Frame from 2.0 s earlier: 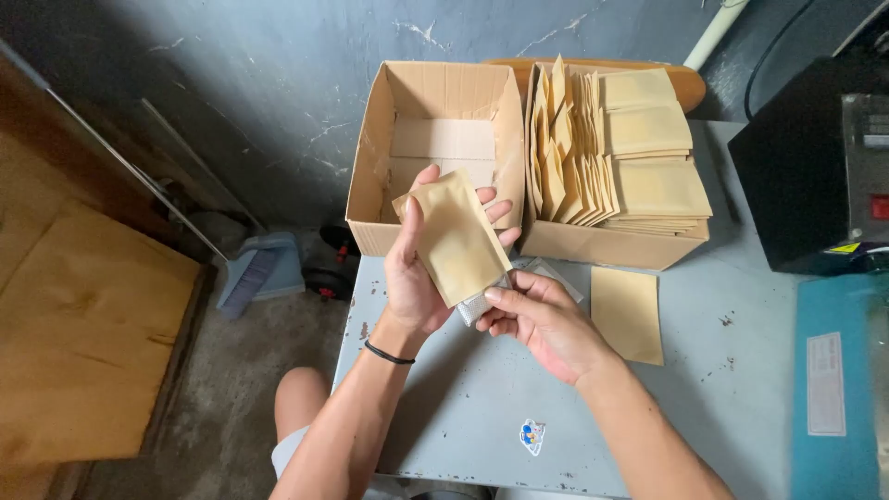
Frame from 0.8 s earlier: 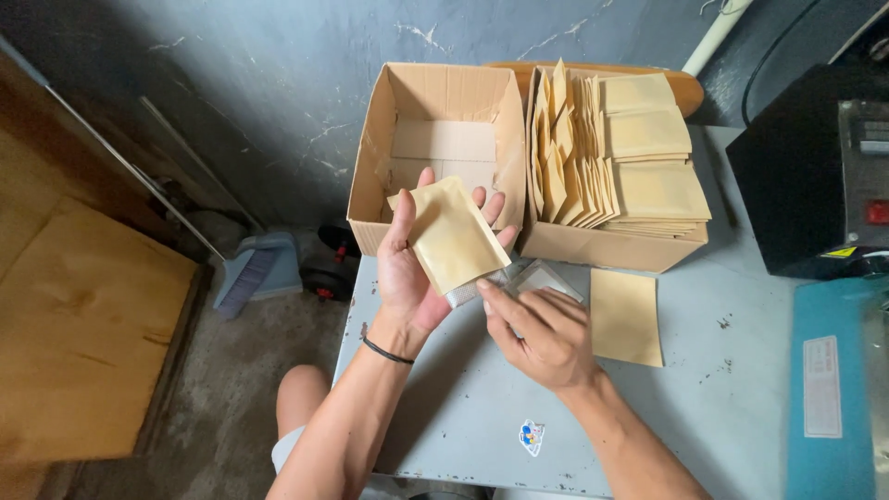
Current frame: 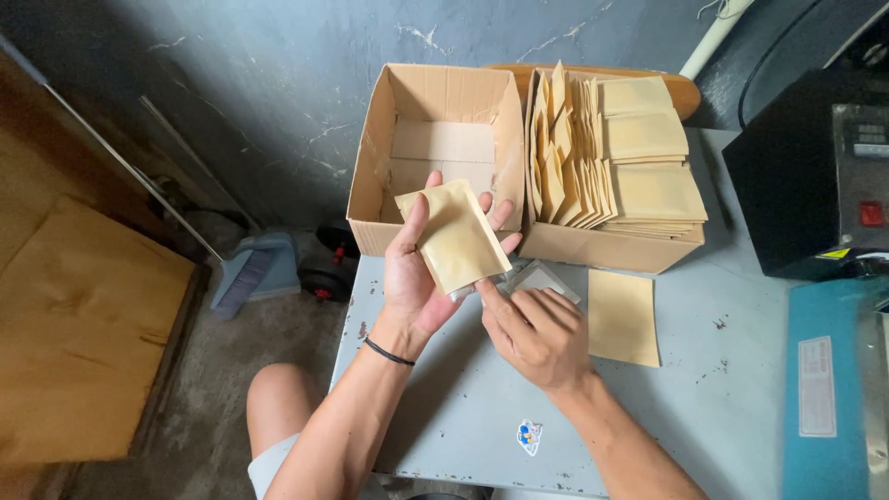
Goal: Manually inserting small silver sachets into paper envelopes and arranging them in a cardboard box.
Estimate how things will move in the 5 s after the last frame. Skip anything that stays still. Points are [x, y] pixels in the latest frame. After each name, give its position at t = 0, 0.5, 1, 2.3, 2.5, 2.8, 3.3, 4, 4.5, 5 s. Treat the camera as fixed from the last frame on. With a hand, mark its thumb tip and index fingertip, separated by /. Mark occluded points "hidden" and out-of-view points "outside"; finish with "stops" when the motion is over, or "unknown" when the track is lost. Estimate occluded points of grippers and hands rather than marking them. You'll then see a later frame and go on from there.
tan paper envelope: [457, 236] [459, 234] [470, 240] [535, 226] [536, 224] [537, 226] [512, 243] [543, 275] [535, 261] [552, 210]
left hand: [422, 193]/[441, 168] [430, 194]/[443, 165] [445, 200]/[456, 172] [529, 257]/[517, 264] [526, 257]/[516, 268] [529, 257]/[518, 269] [538, 253]/[522, 240] [542, 277]/[513, 280] [529, 258]/[520, 253] [521, 211]/[509, 207]
right hand: [496, 293]/[476, 277] [487, 294]/[483, 276] [492, 291]/[493, 290] [541, 251]/[539, 278] [541, 250]/[538, 274] [541, 250]/[542, 277] [537, 263]/[542, 277] [597, 235]/[625, 284] [577, 255]/[592, 286] [611, 210]/[624, 249]

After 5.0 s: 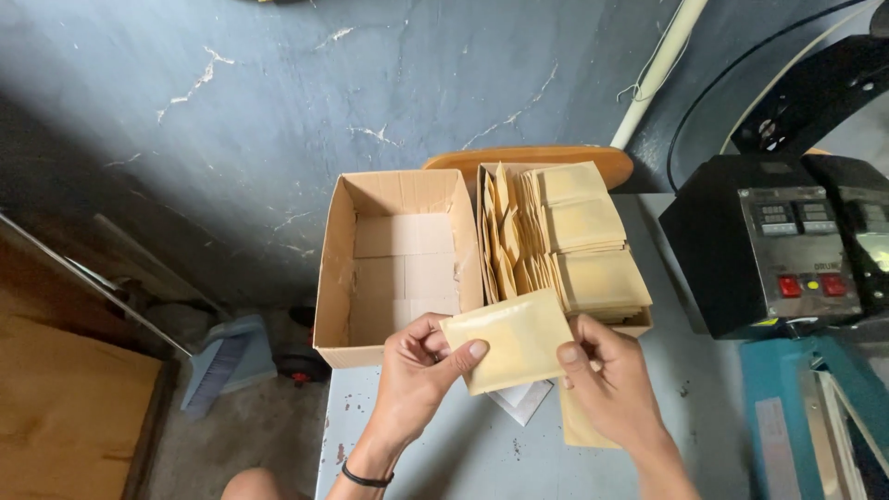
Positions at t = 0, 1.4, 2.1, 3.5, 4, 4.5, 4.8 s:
tan paper envelope: [508, 342] [552, 232] [527, 239] [516, 240] [515, 240] [515, 241] hidden
left hand: [480, 347]/[469, 340] [487, 231]/[496, 233] [490, 249]/[496, 246] [491, 253]/[502, 247] [487, 254]/[498, 246] [477, 248]/[482, 240] [473, 237]/[469, 271]
right hand: [560, 341]/[579, 371] [562, 222]/[591, 262] [535, 235]/[537, 251] [520, 248]/[522, 252] [519, 250]/[523, 254] [526, 242]/[527, 243] [538, 246]/[518, 243]

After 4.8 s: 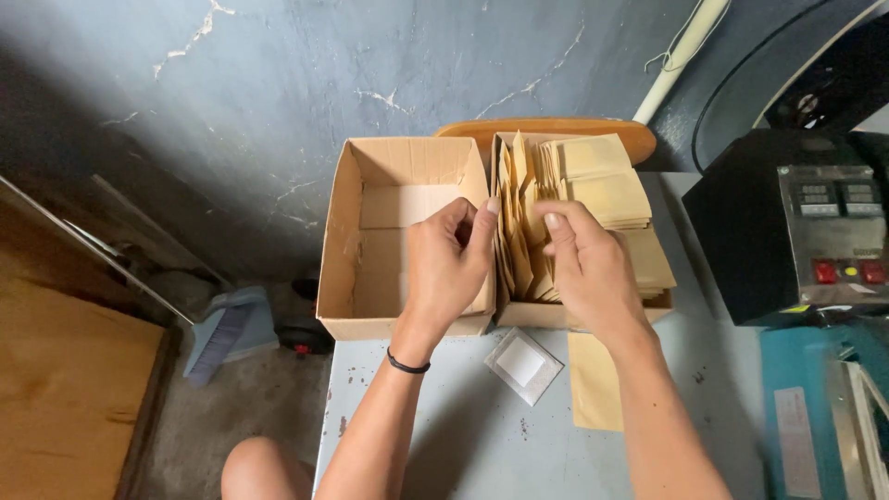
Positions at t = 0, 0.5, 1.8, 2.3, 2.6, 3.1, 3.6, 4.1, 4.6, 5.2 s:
tan paper envelope: [594, 382] [594, 382] [594, 382] [602, 395] [560, 401] [499, 338] [513, 355] [496, 357] [478, 329] [471, 330]
left hand: [488, 206]/[482, 243] [484, 322]/[508, 316] [542, 424]/[545, 394] [530, 415]/[540, 378] [529, 407]/[515, 356] [472, 350]/[475, 353] [457, 354]/[458, 367] [517, 409]/[502, 375] [513, 406]/[504, 383] [501, 398]/[496, 385]
right hand: [556, 218]/[534, 215] [532, 319]/[526, 312] [600, 400]/[631, 343] [628, 373]/[625, 340] [577, 369]/[572, 349] [522, 370]/[523, 355] [556, 349]/[564, 361] [521, 384]/[523, 379] [509, 396]/[507, 380] [506, 394]/[501, 379]

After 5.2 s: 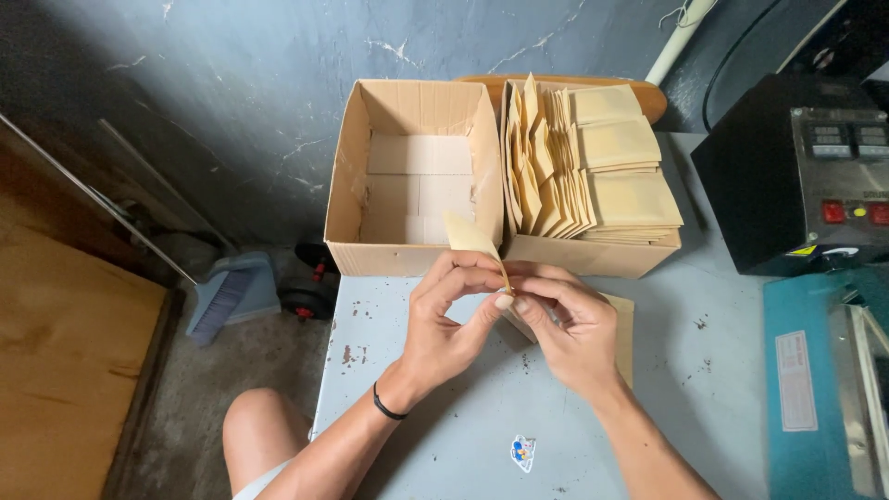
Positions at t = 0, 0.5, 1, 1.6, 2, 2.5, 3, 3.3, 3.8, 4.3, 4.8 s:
tan paper envelope: [479, 247] [474, 261] [504, 264] [506, 266] [501, 272] [519, 247] [527, 235] [475, 247] [460, 240] [470, 252] [454, 246]
left hand: [508, 292]/[504, 282] [503, 294]/[502, 305] [449, 252]/[445, 256] [453, 245]/[455, 258] [442, 238]/[448, 253] [464, 253]/[463, 267] [435, 237]/[447, 251] [449, 200]/[465, 190] [437, 196]/[449, 182] [439, 207]/[450, 188] [435, 209]/[429, 189]
right hand: [512, 296]/[508, 282] [510, 307]/[510, 281] [557, 271]/[563, 256] [557, 268]/[552, 271] [558, 272]/[551, 283] [561, 263]/[551, 274] [571, 261]/[572, 276] [513, 271]/[518, 277] [484, 273]/[503, 273] [492, 289]/[502, 294] [556, 281]/[537, 280]

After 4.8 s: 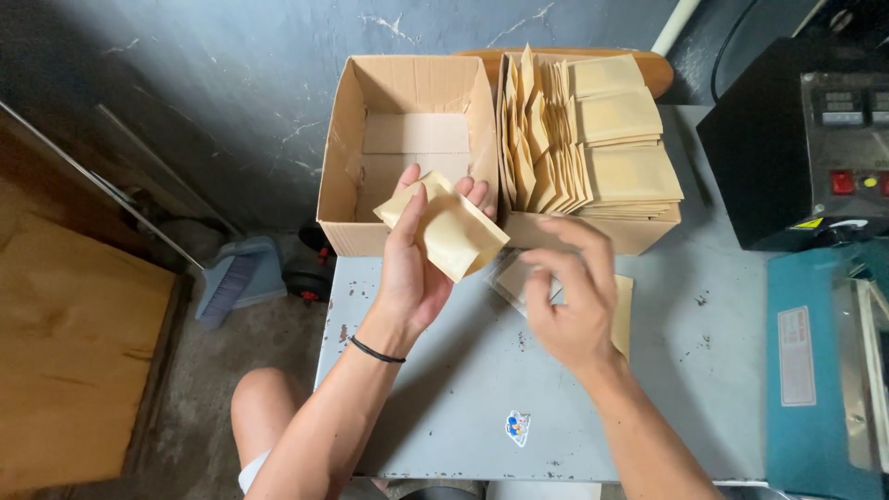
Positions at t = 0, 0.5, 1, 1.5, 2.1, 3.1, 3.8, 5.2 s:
tan paper envelope: [444, 226] [424, 221] [417, 218] [410, 216] [425, 222] [448, 233] stops
small silver sachet: [521, 282] [519, 285] [510, 289] [500, 281] [484, 296] [491, 307] stops
left hand: [423, 187]/[419, 168] [403, 182]/[396, 159] [392, 180]/[389, 157] [380, 180]/[381, 154] [401, 186]/[397, 153] [420, 193]/[425, 165] [418, 194]/[428, 169] [412, 195]/[427, 170]
right hand: [546, 260]/[527, 258] [521, 302]/[551, 267] [519, 308]/[534, 274] [501, 281]/[491, 274] [486, 280]/[471, 286] [487, 280]/[477, 305] [487, 283]/[477, 311] [501, 276]/[497, 289]

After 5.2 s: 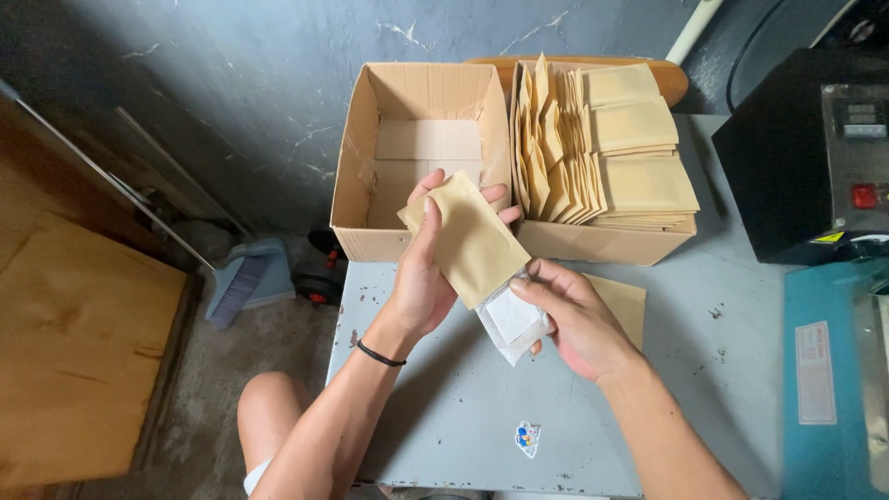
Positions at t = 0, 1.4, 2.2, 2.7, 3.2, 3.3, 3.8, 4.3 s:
left hand: [428, 200]/[443, 175] [439, 212]/[450, 179] [433, 214]/[449, 183] [428, 208]/[443, 179] [413, 206]/[433, 177] stops
right hand: [515, 281]/[511, 295] [519, 281]/[513, 295] [517, 283]/[512, 299] [523, 276]/[518, 286] [527, 275]/[507, 264] [523, 276]/[506, 261] [523, 280]/[513, 267] [523, 272]/[526, 277]

